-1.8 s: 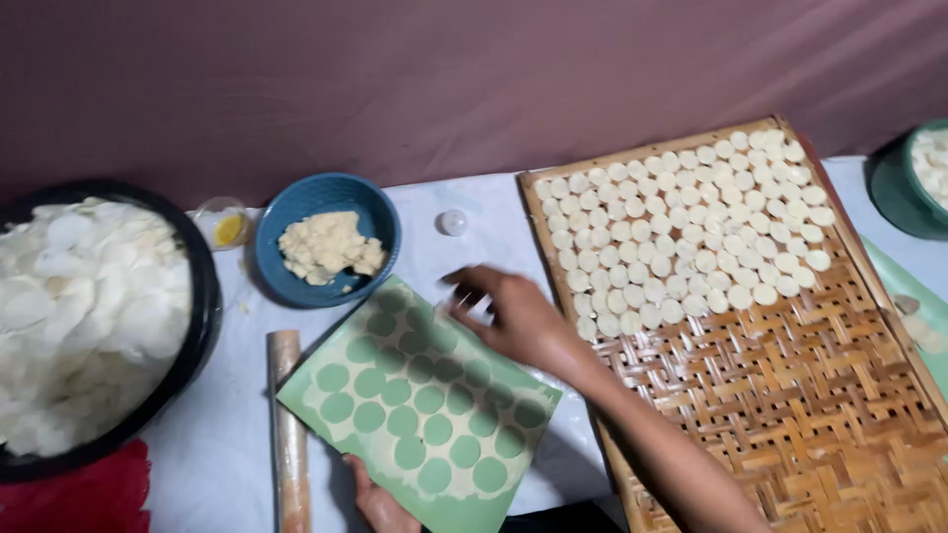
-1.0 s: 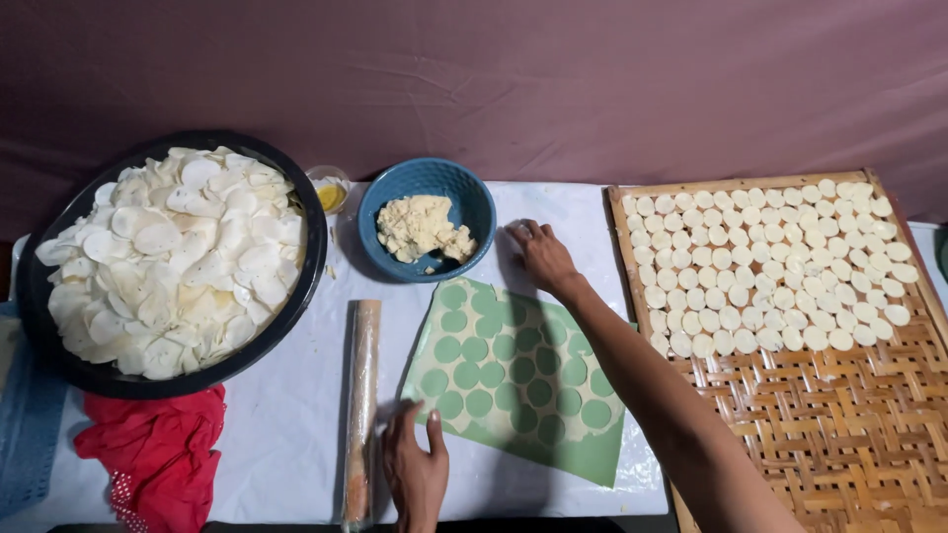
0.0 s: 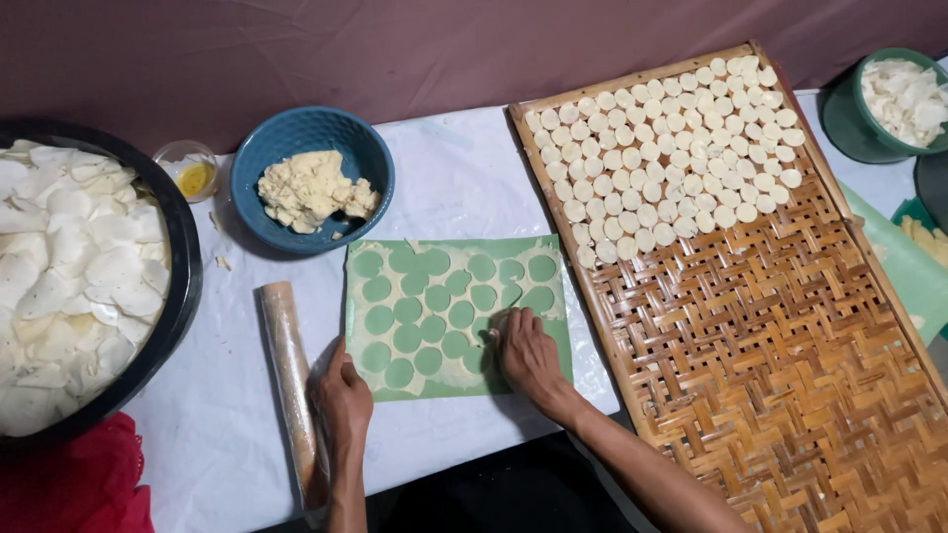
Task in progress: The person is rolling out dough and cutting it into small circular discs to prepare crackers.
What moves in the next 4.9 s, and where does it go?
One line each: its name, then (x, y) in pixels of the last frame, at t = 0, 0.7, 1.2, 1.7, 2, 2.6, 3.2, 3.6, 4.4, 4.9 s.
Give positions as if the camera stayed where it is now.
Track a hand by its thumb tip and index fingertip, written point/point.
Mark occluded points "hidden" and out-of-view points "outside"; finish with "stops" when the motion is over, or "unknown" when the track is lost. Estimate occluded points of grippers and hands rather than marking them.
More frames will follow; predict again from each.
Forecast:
green plastic mat: (456, 318) (453, 316) (460, 320) (461, 322) (458, 325) (474, 319) (476, 317) (475, 314) (475, 310) (467, 310)
small white round cutter: (501, 323) (520, 308) (527, 288) (508, 272) (453, 273) (442, 234) (367, 261) (377, 276) (558, 325) (554, 334)
left hand: (347, 370)/(343, 342) (345, 375)/(347, 341) (350, 374)/(354, 344) (348, 376)/(350, 350) (350, 375)/(350, 345) (357, 374)/(355, 346) (359, 374)/(358, 348) (360, 370)/(359, 348) (364, 393)/(373, 390) (367, 384)/(374, 384)
right hand: (493, 327)/(511, 319) (515, 312)/(529, 303) (521, 292)/(537, 285) (502, 275)/(521, 270) (447, 281)/(461, 262) (425, 247)/(440, 237) (361, 272)/(371, 255) (370, 284)/(377, 268) (545, 326)/(572, 332) (543, 335)/(565, 330)

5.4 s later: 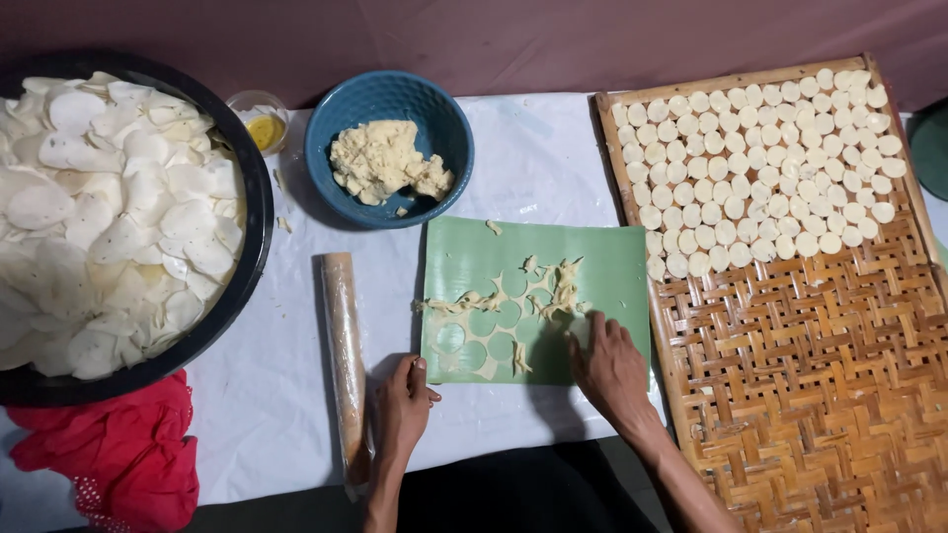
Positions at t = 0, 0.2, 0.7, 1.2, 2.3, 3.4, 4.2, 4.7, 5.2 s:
green plastic mat: (535, 303) (536, 303) (538, 311) (538, 312) (542, 312) (553, 321) (563, 313) (555, 324) (541, 324)
small white round cutter: (581, 329) (534, 358) (531, 360) (468, 359) (456, 303) (515, 308) (587, 297) (564, 260) (478, 273)
thin dough sheet and scraps: (501, 318) (501, 318) (501, 318) (501, 318) (523, 295) (492, 279) (478, 280) (463, 284) (463, 284)
right hand: (570, 336)/(592, 320) (541, 370)/(549, 349) (542, 371)/(549, 357) (462, 371)/(485, 347) (441, 303)/(471, 297) (482, 306)/(502, 297) (550, 300)/(562, 290) (533, 259)/(555, 246) (456, 258)/(455, 238)

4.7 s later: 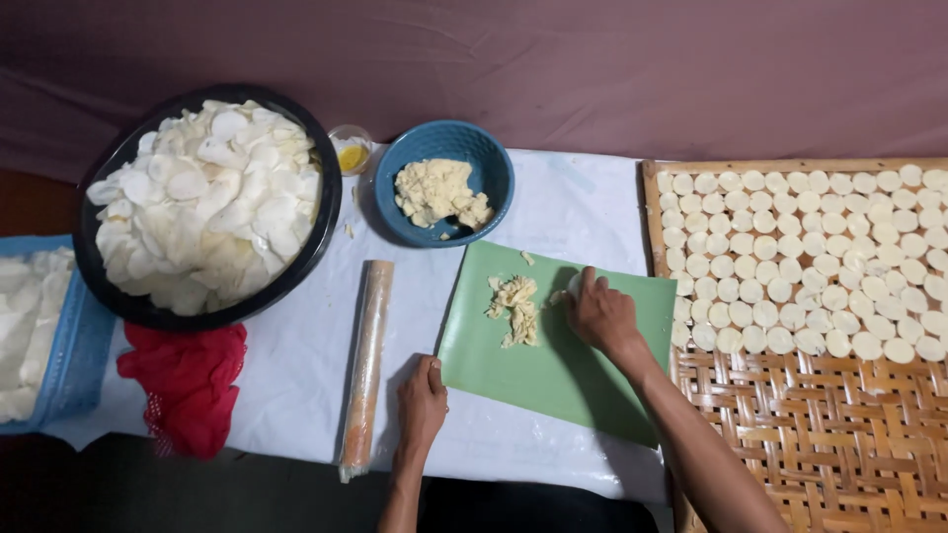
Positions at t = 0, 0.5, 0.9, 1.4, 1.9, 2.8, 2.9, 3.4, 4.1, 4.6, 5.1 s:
small white round cutter: (578, 284) (492, 273) (558, 213) (586, 211) stops
thin dough sheet and scraps: (515, 308) (515, 308) (515, 308) (506, 342) (535, 305) (548, 326) (552, 329) (552, 345) (557, 346) (551, 332) (551, 332)
plastic-wrapped wooden rolling pin: (367, 367) (367, 367) (367, 367) (367, 367) (367, 367) (367, 367) (367, 367) (367, 367) (522, 343) (534, 328) (532, 318)
left hand: (435, 368)/(441, 370) (430, 367)/(436, 366) (427, 364)/(430, 363) (432, 375)/(431, 384) (439, 383)/(435, 382) (539, 344)/(544, 335) (537, 357)/(541, 350) (431, 338)/(437, 341) (507, 372)/(506, 338) (532, 346)/(535, 304) (546, 305)/(525, 274)
right hand: (566, 290)/(592, 283) (490, 274)/(494, 258) (550, 213)/(572, 200) (454, 302)/(455, 273) (539, 324)/(548, 284) (569, 350)/(565, 336) (570, 347)/(572, 347) (569, 359)/(561, 329) (577, 360)/(568, 334) (586, 323)/(602, 317) (587, 302)/(601, 275)

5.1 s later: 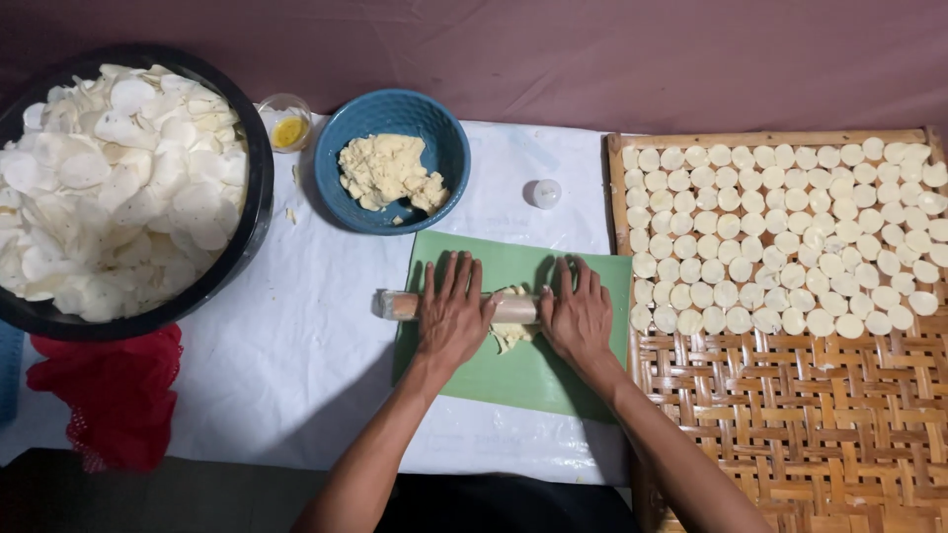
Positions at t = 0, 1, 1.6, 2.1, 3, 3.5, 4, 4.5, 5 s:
green plastic mat: (515, 326) (515, 326) (511, 326) (504, 307) stops
plastic-wrapped wooden rolling pin: (486, 308) (481, 335) (481, 326) (474, 315) (482, 318) (484, 350) (485, 341) (486, 313) (481, 327)
left hand: (500, 295)/(478, 261) (482, 355)/(462, 318) (479, 343)/(474, 312) (484, 321)/(459, 283) (488, 320)/(469, 283) (492, 364)/(469, 322) (473, 354)/(481, 322) (475, 293)/(463, 266) (479, 332)/(462, 292)
right hand: (545, 289)/(560, 260) (584, 261)/(584, 230) (569, 239)/(570, 233) (524, 296)/(537, 258) (539, 294)/(557, 259) (541, 341)/(553, 304) (526, 353)/(547, 322) (535, 277)/(561, 253) (539, 306)/(552, 266)

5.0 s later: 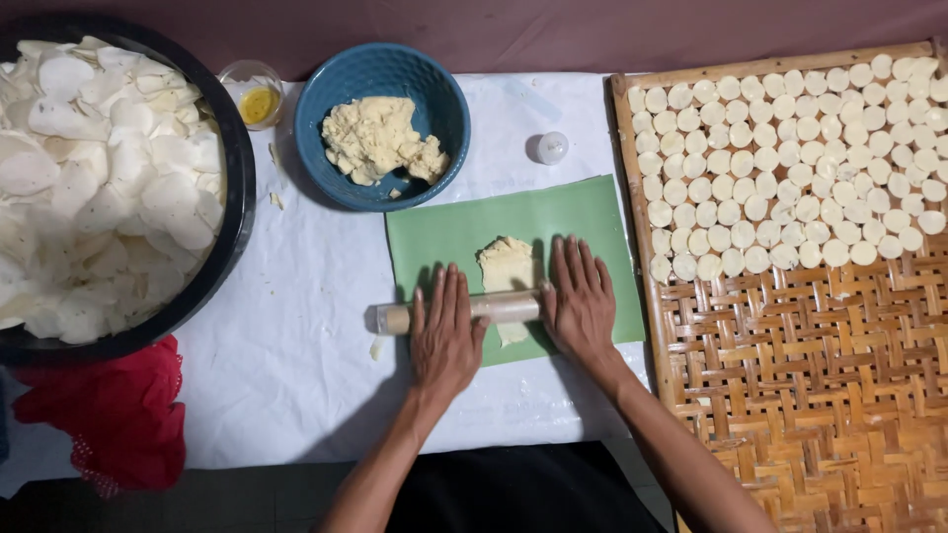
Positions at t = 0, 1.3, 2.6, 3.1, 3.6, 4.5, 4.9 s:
plastic-wrapped wooden rolling pin: (489, 309) (474, 256) (474, 241) (466, 225) (469, 241) (456, 207) (460, 212)
left hand: (485, 314)/(463, 274) (485, 265)/(456, 223) (467, 255)/(465, 223) (481, 218)/(448, 215) (469, 261)/(463, 221) (445, 233)/(432, 205) (441, 232)/(444, 209)
right hand: (545, 281)/(555, 238) (545, 223)/(556, 231) (536, 221)/(540, 194) (513, 171)/(527, 173) (517, 205)/(522, 169) (512, 235)/(494, 210) (519, 164)/(518, 149)

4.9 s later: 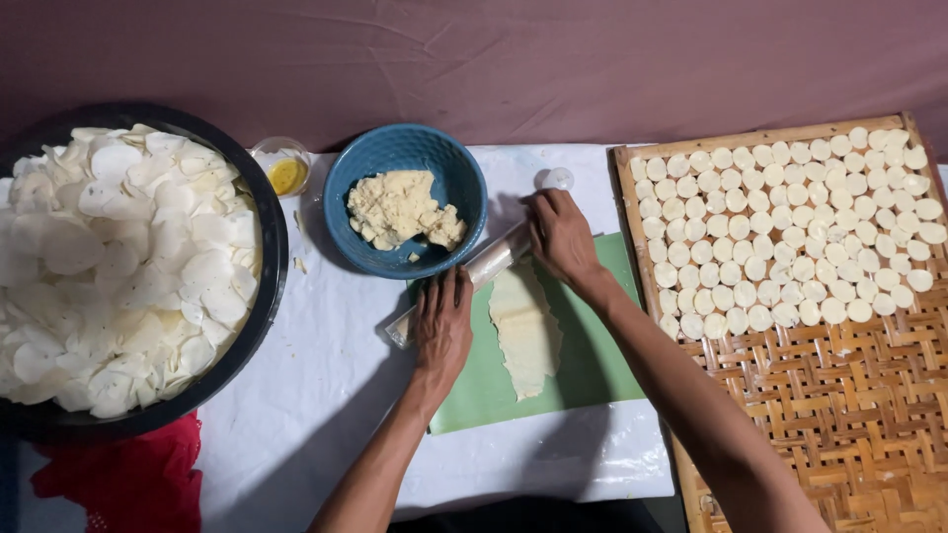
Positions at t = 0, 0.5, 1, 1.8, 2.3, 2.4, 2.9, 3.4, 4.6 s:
green plastic mat: (532, 333) (532, 333) (532, 333) (532, 333) (527, 363) (539, 375) (531, 350) (515, 359) (524, 308)
plastic-wrapped wooden rolling pin: (477, 268) (484, 293) (488, 300) (499, 323) (468, 337) (466, 332) (503, 313) (519, 335) (513, 307)
left hand: (460, 289)/(463, 266) (494, 341)/(489, 304) (510, 346)/(498, 306) (501, 333)/(478, 302) (444, 374)/(434, 341) (441, 372)/(428, 336) (473, 345)/(470, 310) (487, 357)/(493, 325) (516, 314)/(491, 280)
right hand: (531, 221)/(530, 207) (536, 255)/(538, 216) (551, 279)/(555, 240) (560, 274)/(553, 241) (592, 287)/(595, 279) (610, 296)/(619, 306) (617, 392)/(623, 389) (603, 391)/(598, 393) (574, 269)/(582, 248)

